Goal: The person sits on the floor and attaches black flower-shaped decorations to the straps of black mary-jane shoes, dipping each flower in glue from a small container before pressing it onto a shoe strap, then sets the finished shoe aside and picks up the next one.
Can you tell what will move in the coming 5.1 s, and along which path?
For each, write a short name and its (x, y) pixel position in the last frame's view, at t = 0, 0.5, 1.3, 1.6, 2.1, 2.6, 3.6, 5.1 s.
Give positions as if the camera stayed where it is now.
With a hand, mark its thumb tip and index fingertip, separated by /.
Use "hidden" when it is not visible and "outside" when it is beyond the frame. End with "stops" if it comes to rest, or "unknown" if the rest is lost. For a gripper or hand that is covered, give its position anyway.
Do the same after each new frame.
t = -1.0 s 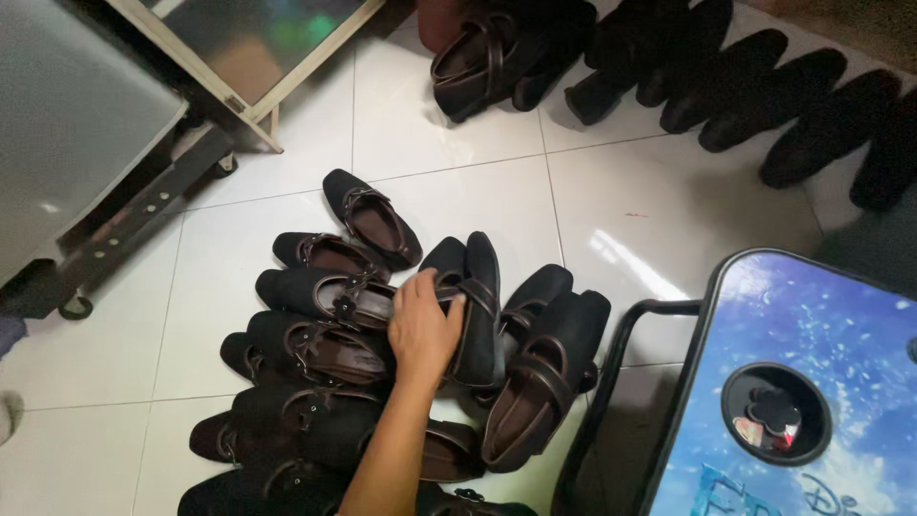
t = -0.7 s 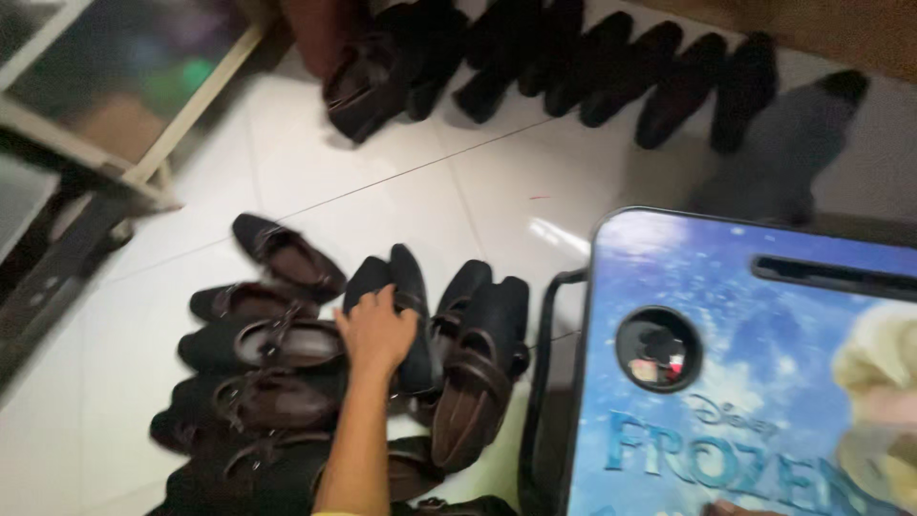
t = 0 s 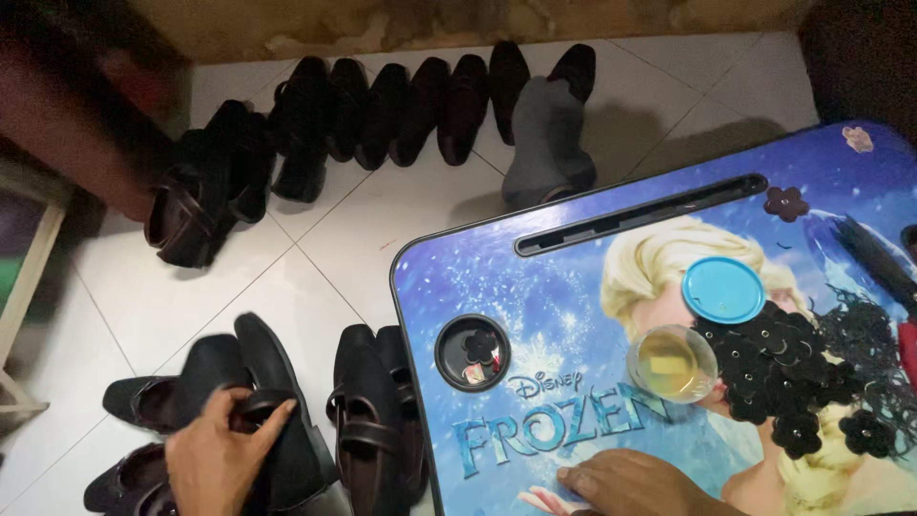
black mary-jane shoe with brown trim: (212, 409) (478, 283) (540, 238) (523, 259) (516, 285) stops
black mary-jane shoe with brown trim: (282, 409) (577, 287) (635, 316) (635, 316) (640, 308) (631, 354) (657, 421) (657, 421)
black flower decoration: hidden hidden hidden hidden hidden (857, 368) (717, 490) outside
left hand: (290, 403)/(246, 398) (576, 327)/(567, 308) (586, 247)/(566, 190) (540, 263)/(530, 223) (657, 362)/(608, 366) (670, 381)/(640, 418) (709, 504)/(707, 475) outside/(708, 451)
right hand: (566, 505)/(561, 472) outside/(627, 494) (728, 482)/(732, 439) (741, 472)/(763, 423) (843, 400)/outside (847, 378)/outside (759, 463)/(757, 399) outside

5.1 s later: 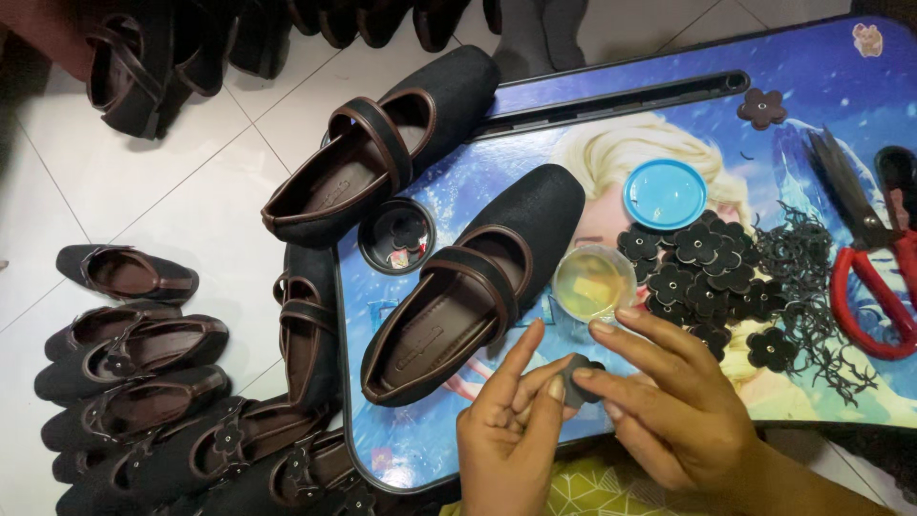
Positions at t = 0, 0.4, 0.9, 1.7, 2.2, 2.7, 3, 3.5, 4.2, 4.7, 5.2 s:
black mary-jane shoe with brown trim: (473, 284) (473, 284) (473, 284) (473, 284) (473, 284) (473, 284) (473, 284) (473, 284) (477, 304) (443, 357) (445, 347)
black flower decoration: (579, 380) (581, 391) (580, 387) (560, 387) (563, 383) (577, 386) (578, 391) (608, 427) (551, 377) (468, 427) (466, 408)
left hand: (558, 385)/(536, 327) (557, 390)/(523, 326) (553, 387)/(519, 324) (536, 388)/(517, 333) (539, 380)/(521, 327) (552, 384)/(532, 329) (554, 388)/(535, 331) (580, 410)/(572, 348) (497, 353)/(475, 349) (407, 407)/(427, 362) (432, 406)/(423, 355)
right hand: (616, 408)/(590, 377) (625, 419)/(597, 384) (619, 429)/(591, 400) (579, 355)/(612, 316) (613, 383)/(637, 349) (625, 431)/(593, 398) (629, 426)/(600, 392) (635, 418)/(637, 381) (585, 383)/(579, 264) (507, 425)/(466, 304) (505, 406)/(466, 283)

